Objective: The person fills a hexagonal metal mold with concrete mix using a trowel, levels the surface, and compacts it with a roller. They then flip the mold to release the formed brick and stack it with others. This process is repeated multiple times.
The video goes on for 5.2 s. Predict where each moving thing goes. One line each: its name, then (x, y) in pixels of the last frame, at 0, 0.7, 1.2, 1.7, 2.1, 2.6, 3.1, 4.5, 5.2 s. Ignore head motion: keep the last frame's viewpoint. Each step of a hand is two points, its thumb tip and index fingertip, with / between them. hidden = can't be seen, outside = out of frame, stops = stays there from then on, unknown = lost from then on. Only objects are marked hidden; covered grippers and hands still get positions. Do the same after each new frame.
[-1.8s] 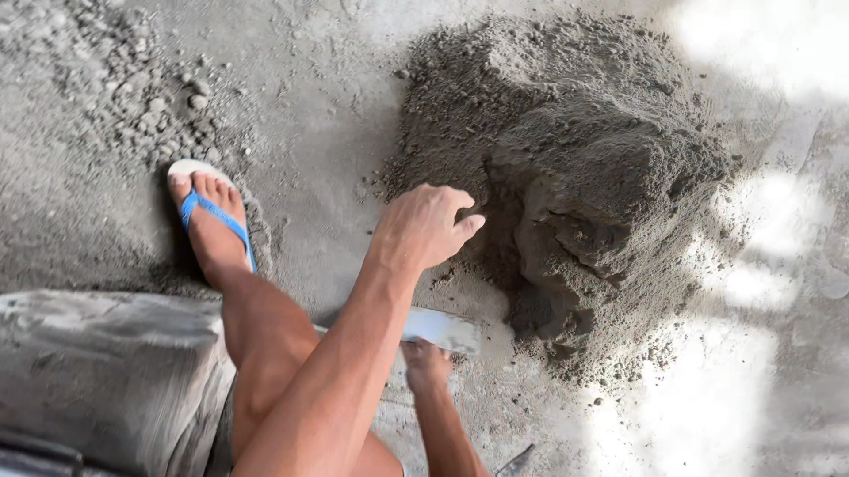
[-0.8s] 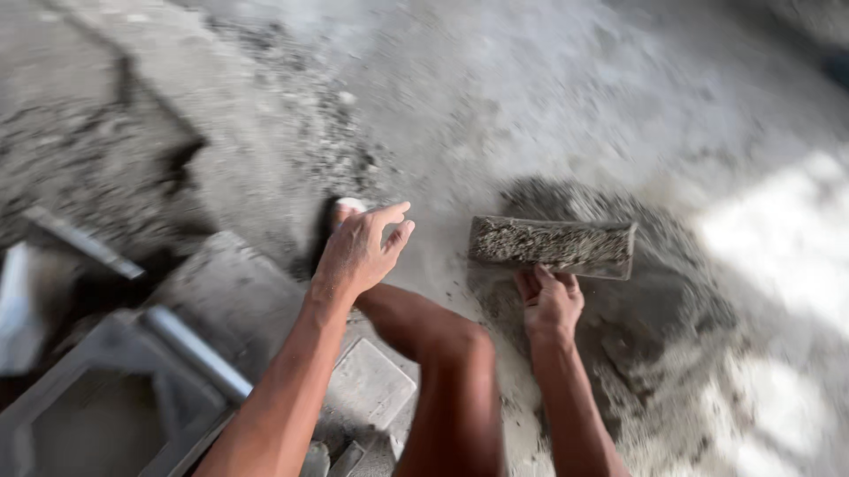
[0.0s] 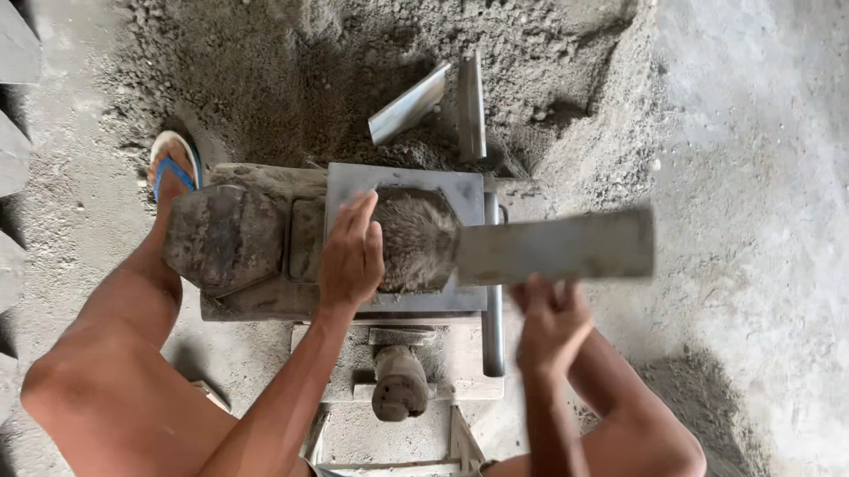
flat rectangular metal trowel: (557, 248) (434, 190) (402, 171) (453, 206) (369, 245) (501, 166) (649, 210) hidden hidden
hexagonal metal press lid with handle: (223, 238) (223, 238) (223, 238) (223, 238) (223, 238) (223, 238) (223, 238) (223, 238) (198, 190)
left hand: (372, 223)/(376, 195) (280, 223)/(299, 187) (340, 225)/(346, 193) (332, 227)/(339, 193) (241, 245)/(258, 203) (361, 227)/(362, 197) (402, 229)/(408, 193) (344, 215)/(338, 212) (224, 166)/(183, 156)
right hand: (537, 283)/(548, 267) (503, 210)/(499, 202) (430, 201)/(456, 165) (472, 233)/(491, 221) (400, 260)/(414, 255) (498, 203)/(517, 198) (567, 232)/(584, 226) (416, 256)/(405, 230) (342, 210)/(337, 194)

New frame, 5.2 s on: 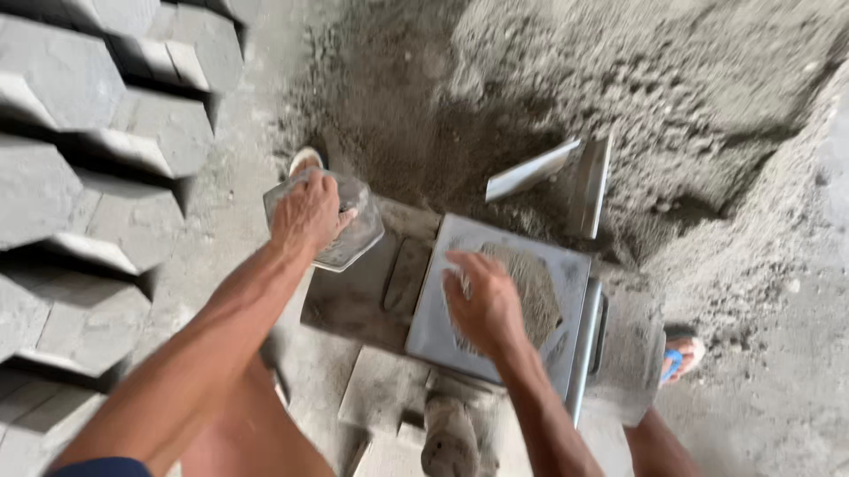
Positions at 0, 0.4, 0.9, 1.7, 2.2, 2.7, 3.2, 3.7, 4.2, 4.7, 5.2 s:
hexagonal metal press lid with handle: (325, 220) (348, 196) (352, 235) (505, 313) stops
steel pipe roller: (582, 364) (582, 364) (582, 364) (577, 380) (597, 394) (515, 362) (524, 362) (525, 362) (523, 371) (511, 368) (515, 365)
left hand: (353, 207)/(325, 193) (381, 222)/(367, 188) (377, 235)/(350, 214) (531, 339)/(524, 302) (538, 344)/(542, 276) (481, 370)/(483, 282) (486, 376)/(489, 285) (495, 375)/(493, 285) (490, 377)/(484, 278) (492, 371)/(483, 275) (499, 370)/(491, 274)
right hand: (448, 274)/(446, 258) (432, 227)/(427, 222) (617, 347)/(616, 336) (605, 372)/(600, 369) (625, 370)/(617, 356) (517, 329)/(512, 355) (531, 346)/(512, 363) (525, 344)/(514, 371) (546, 350)/(564, 333) (504, 331)/(496, 369) (522, 333)/(503, 362)

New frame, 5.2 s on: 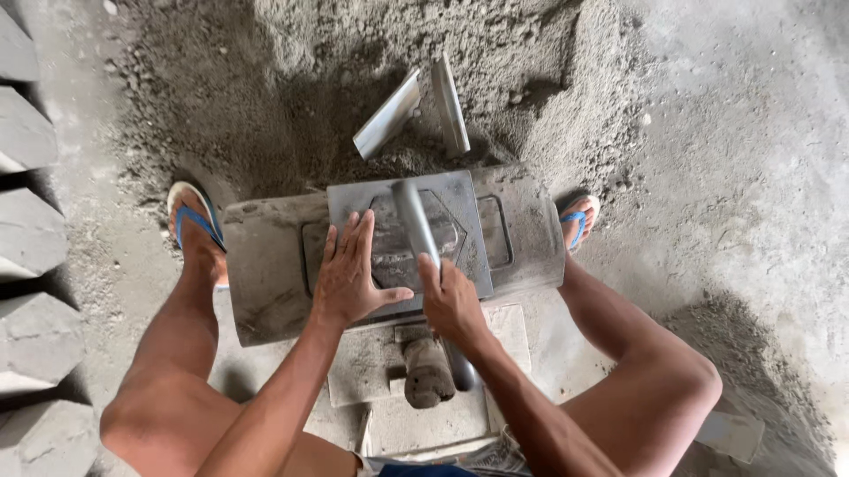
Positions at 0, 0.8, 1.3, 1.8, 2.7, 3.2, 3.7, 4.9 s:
square metal mold with hexagonal cavity: (410, 242) (410, 242) (410, 242) (411, 268) (451, 410) (433, 358) (427, 371) (427, 371)
hexagonal metal press lid with handle: (411, 238) (411, 238) (411, 238) (412, 268) (450, 412) (437, 400) (437, 406) (253, 282)
steel pipe roller: (434, 282) (549, 256) (557, 241) stops
left hand: (415, 292)/(374, 217) (532, 226)/(518, 196) (459, 184)/(455, 171) (307, 241)/(308, 240) (341, 376)/(347, 378) (354, 337)/(360, 338) (447, 442)/(429, 385) (270, 283)/(240, 289)
right hand: (414, 253)/(417, 284) (535, 238)/(551, 260) (547, 224)/(570, 219) (491, 210)/(488, 218) (532, 337)/(526, 337) (499, 317)/(493, 318) (448, 434)/(446, 386) (260, 268)/(251, 274)

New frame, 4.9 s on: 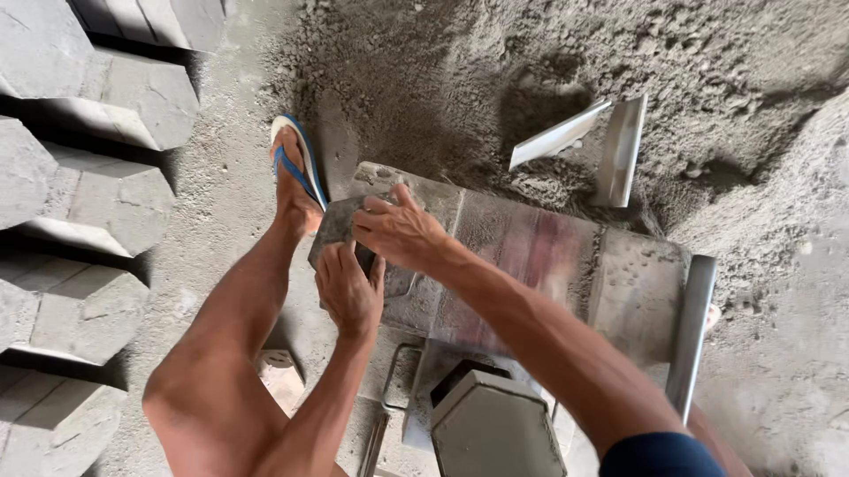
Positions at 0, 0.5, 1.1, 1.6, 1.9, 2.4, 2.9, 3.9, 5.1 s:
hexagonal metal press lid with handle: (361, 241) (385, 245) stops
fresh hexagonal concrete brick: (491, 431) (491, 431) (509, 419) hidden hidden hidden outside outside hidden
left hand: (385, 252)/(353, 245) (395, 360)/(437, 357) (415, 347)/(462, 333) unknown
right hand: (382, 233)/(371, 235) (613, 382)/(593, 367) (603, 395)/(564, 362) unknown

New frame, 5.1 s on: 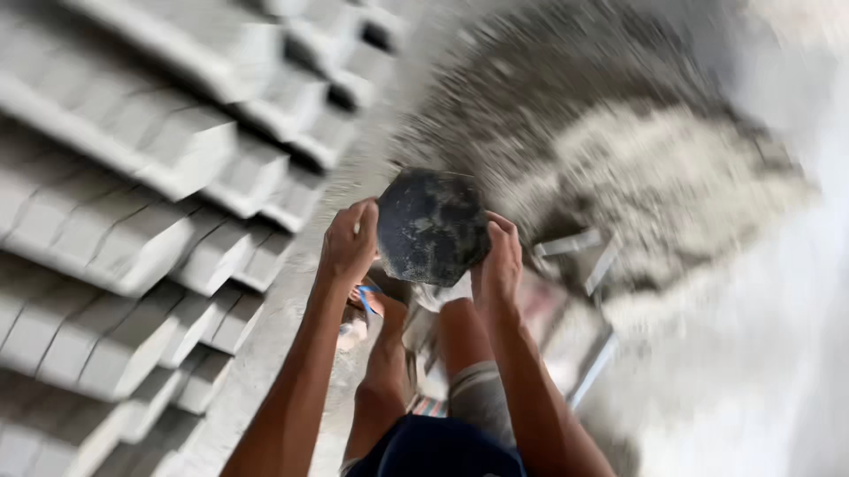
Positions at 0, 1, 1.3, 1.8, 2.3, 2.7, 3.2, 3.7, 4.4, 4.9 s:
square metal mold with hexagonal cavity: (466, 352) (466, 352) (466, 352) (466, 352) (466, 352) (471, 349) (512, 374) (527, 297) (521, 293) (521, 293)
black hexagonal base plate: (432, 227) (584, 345) (528, 304) (519, 294) stops
metal scraper with rolled edge: (568, 244) (568, 244) (568, 244) (568, 244) (568, 244) (568, 244) (568, 244) (568, 244) (597, 225) (594, 138)
metal scraper with rolled edge: (602, 265) (602, 265) (602, 265) (602, 265) (602, 265) (602, 265) (602, 265) (602, 265) (637, 246) (717, 204)
left hand: (372, 204)/(375, 202) (583, 268)/(581, 253) (531, 284)/(523, 275) (519, 295)/(519, 286) (488, 347)/(490, 346) (449, 314)/(434, 315) (471, 336)/(467, 341) (494, 266)/(492, 265) (567, 225)/(564, 209) (557, 135)/(548, 137)
right hand: (495, 225)/(490, 213) (617, 351)/(617, 346) (562, 308)/(565, 302) (557, 326)/(562, 320) (535, 374)/(533, 370) (516, 356)/(516, 356) (577, 377)/(568, 390) (588, 315)/(575, 316) (603, 240)/(614, 237) (693, 203)/(683, 209)

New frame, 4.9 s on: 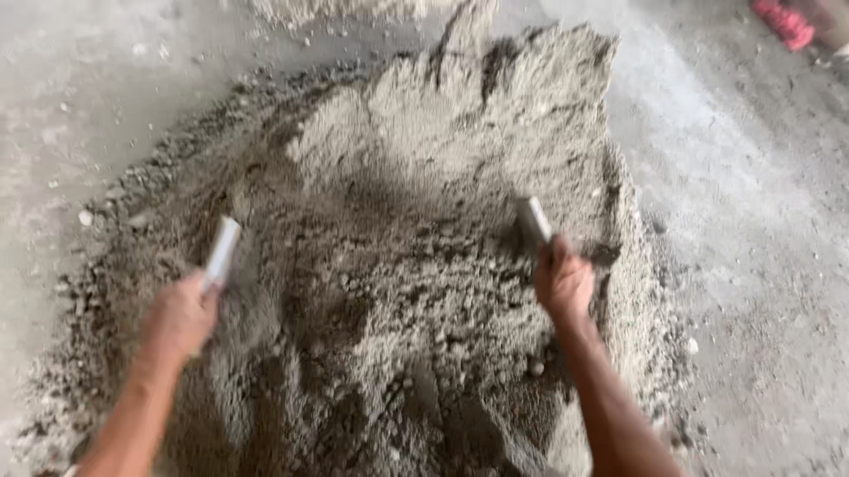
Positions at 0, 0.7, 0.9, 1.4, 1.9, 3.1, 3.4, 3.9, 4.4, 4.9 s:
metal scraper with rolled edge: (216, 262) (307, 387) (312, 383) (278, 465) outside outside (248, 466) outside outside outside
metal scraper with rolled edge: (537, 232) (451, 368) (436, 372) (475, 410) outside outside outside outside outside outside
left hand: (219, 286)/(209, 298) (298, 430)/(300, 417) (300, 435)/(309, 402) outside outside outside outside outside outside outside
right hand: (550, 237)/(548, 256) (446, 387)/(439, 411) (433, 405)/(427, 411) outside/(453, 476) outside outside outside outside outside outside

